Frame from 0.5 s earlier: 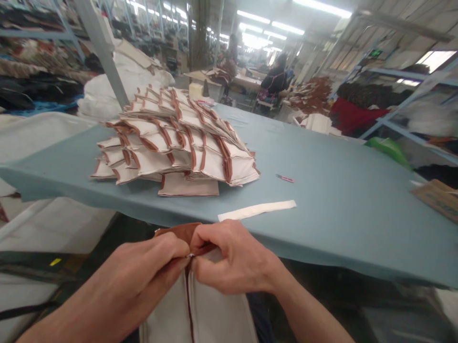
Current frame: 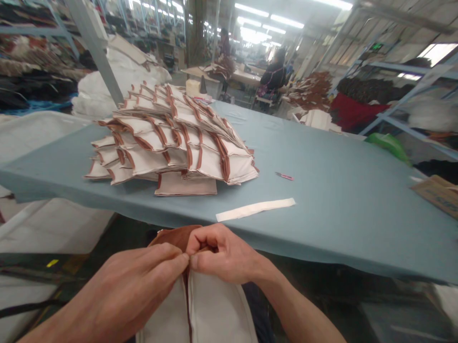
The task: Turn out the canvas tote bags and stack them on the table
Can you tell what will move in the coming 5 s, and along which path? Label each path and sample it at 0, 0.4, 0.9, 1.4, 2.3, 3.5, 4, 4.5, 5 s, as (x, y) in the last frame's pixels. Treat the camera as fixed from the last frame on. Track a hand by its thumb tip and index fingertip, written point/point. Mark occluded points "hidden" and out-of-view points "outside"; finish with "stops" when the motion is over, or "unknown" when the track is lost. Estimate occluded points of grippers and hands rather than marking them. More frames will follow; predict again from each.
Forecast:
cream canvas tote bag with brown lining: (195, 300) (187, 304) (178, 312) (179, 295) (191, 305) (185, 299) (166, 262) (196, 281) (204, 271)
right hand: (189, 270)/(195, 265) (194, 275)/(196, 277) (179, 280)/(182, 285) (200, 247)/(210, 252) (186, 286)/(198, 282) (181, 249)/(183, 239) (184, 270)/(190, 269) (218, 229)/(221, 220) (224, 216)/(223, 221)

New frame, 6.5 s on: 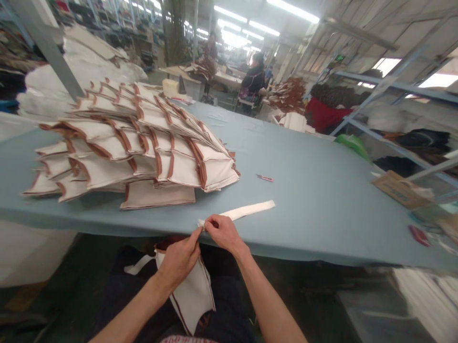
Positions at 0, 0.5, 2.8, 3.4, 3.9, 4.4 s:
cream canvas tote bag with brown lining: (189, 288) (189, 287) (199, 279) (154, 303) (131, 328) (147, 321)
white fabric strip: (239, 212) (231, 212) (268, 202) (133, 252) (91, 282) (141, 257)
left hand: (198, 246)/(200, 232) (199, 243)/(199, 232) (200, 241)/(206, 227) (158, 263)/(165, 263) (133, 271)/(153, 270) (151, 261)/(160, 278)
right hand: (199, 221)/(205, 227) (220, 209)/(220, 216) (273, 192)/(268, 203) (163, 244)/(165, 254) (146, 266)/(137, 277) (177, 242)/(171, 247)

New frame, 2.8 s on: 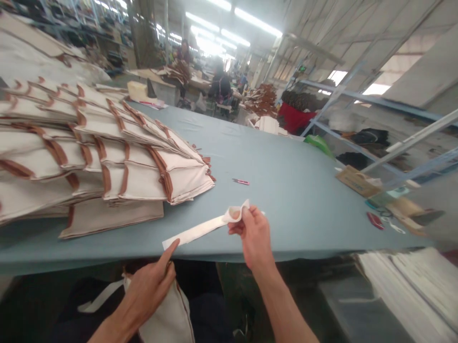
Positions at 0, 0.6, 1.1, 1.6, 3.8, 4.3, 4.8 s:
cream canvas tote bag with brown lining: (165, 313) outside outside outside outside outside outside
white fabric strip: (236, 212) (82, 297) (40, 337) (88, 301) (159, 229) hidden outside
left hand: (167, 264)/(177, 245) (78, 323)/(103, 311) outside/(77, 331) (66, 323)/(87, 340) (82, 280)/(89, 279) (68, 329)/(81, 267) outside
right hand: (241, 201)/(239, 212) (75, 301)/(92, 306) (48, 338)/outside (112, 285)/(104, 293) (152, 195)/(176, 217) unknown

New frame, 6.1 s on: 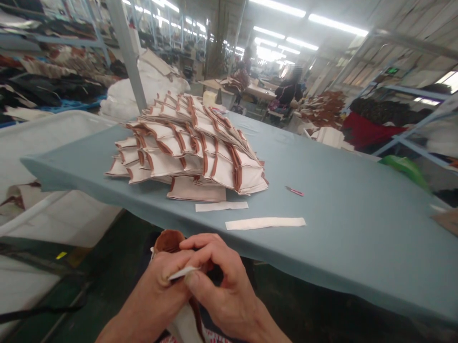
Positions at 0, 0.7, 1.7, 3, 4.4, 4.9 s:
cream canvas tote bag with brown lining: (182, 310) (177, 302) (178, 296) (177, 304) (177, 307) (181, 304)
white fabric strip: (183, 273) (211, 274) (210, 294) (195, 289) (195, 294) (198, 300)
left hand: (208, 267)/(208, 288) (147, 242)/(166, 268) (180, 265)/(181, 282) (190, 264)/(181, 292) (187, 284)/(189, 298) (189, 286)/(190, 300)
right hand: (185, 275)/(184, 278) (209, 274)/(210, 286) (205, 284)/(206, 298) (193, 281)/(200, 291) stops

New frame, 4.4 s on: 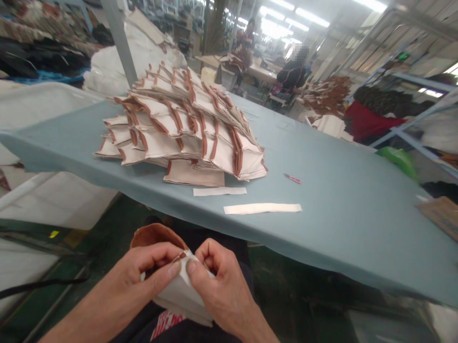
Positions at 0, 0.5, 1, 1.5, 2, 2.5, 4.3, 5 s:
cream canvas tote bag with brown lining: (175, 286) (179, 283) (177, 274) (164, 277) (173, 285) (182, 278) (185, 288) (189, 283)
white fabric strip: (193, 273) (196, 278) (198, 283) (214, 307) (195, 308) (183, 307) (187, 316) (192, 318)
left hand: (185, 264)/(187, 277) (187, 266)/(188, 279) (185, 266)/(191, 279) (199, 275)/(204, 291) (184, 267)/(185, 278) (173, 265)/(167, 282) (173, 274)/(158, 297) (196, 276)/(164, 292)
right hand: (188, 264)/(197, 273) (188, 261)/(199, 272) (191, 256)/(199, 270) (191, 258)/(197, 273) (177, 275)/(179, 237) (171, 270)/(202, 267) (197, 285)/(194, 289) (187, 283)/(197, 288)

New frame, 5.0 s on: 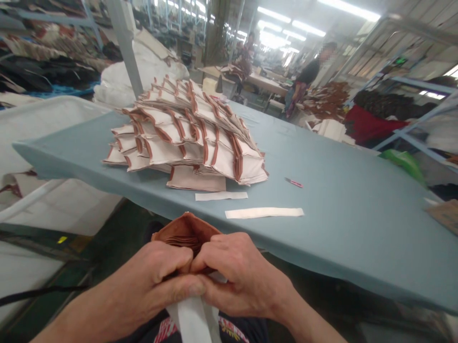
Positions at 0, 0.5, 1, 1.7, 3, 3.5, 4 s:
cream canvas tote bag with brown lining: (190, 286) (189, 287) (186, 292) (185, 300) hidden outside hidden
white fabric strip: (193, 319) (187, 320) (194, 307) (203, 292) hidden hidden hidden
left hand: (198, 278)/(166, 294) (189, 280)/(164, 302) (219, 307)/(192, 338) (188, 241)/(169, 275) unknown
right hand: (189, 284)/(199, 289) (185, 284)/(210, 291) (213, 268)/(209, 285) (205, 264)/(207, 268) unknown

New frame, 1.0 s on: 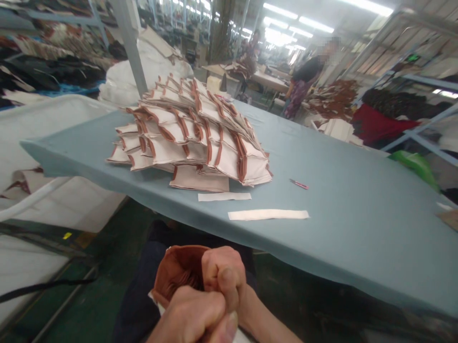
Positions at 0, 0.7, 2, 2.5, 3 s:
cream canvas tote bag with brown lining: (188, 295) (187, 305) hidden outside hidden
white fabric strip: (196, 314) (205, 298) hidden hidden hidden
left hand: (222, 315)/outside (191, 245)/(171, 279) unknown
right hand: (216, 274)/(211, 289) (208, 271)/(209, 272) unknown

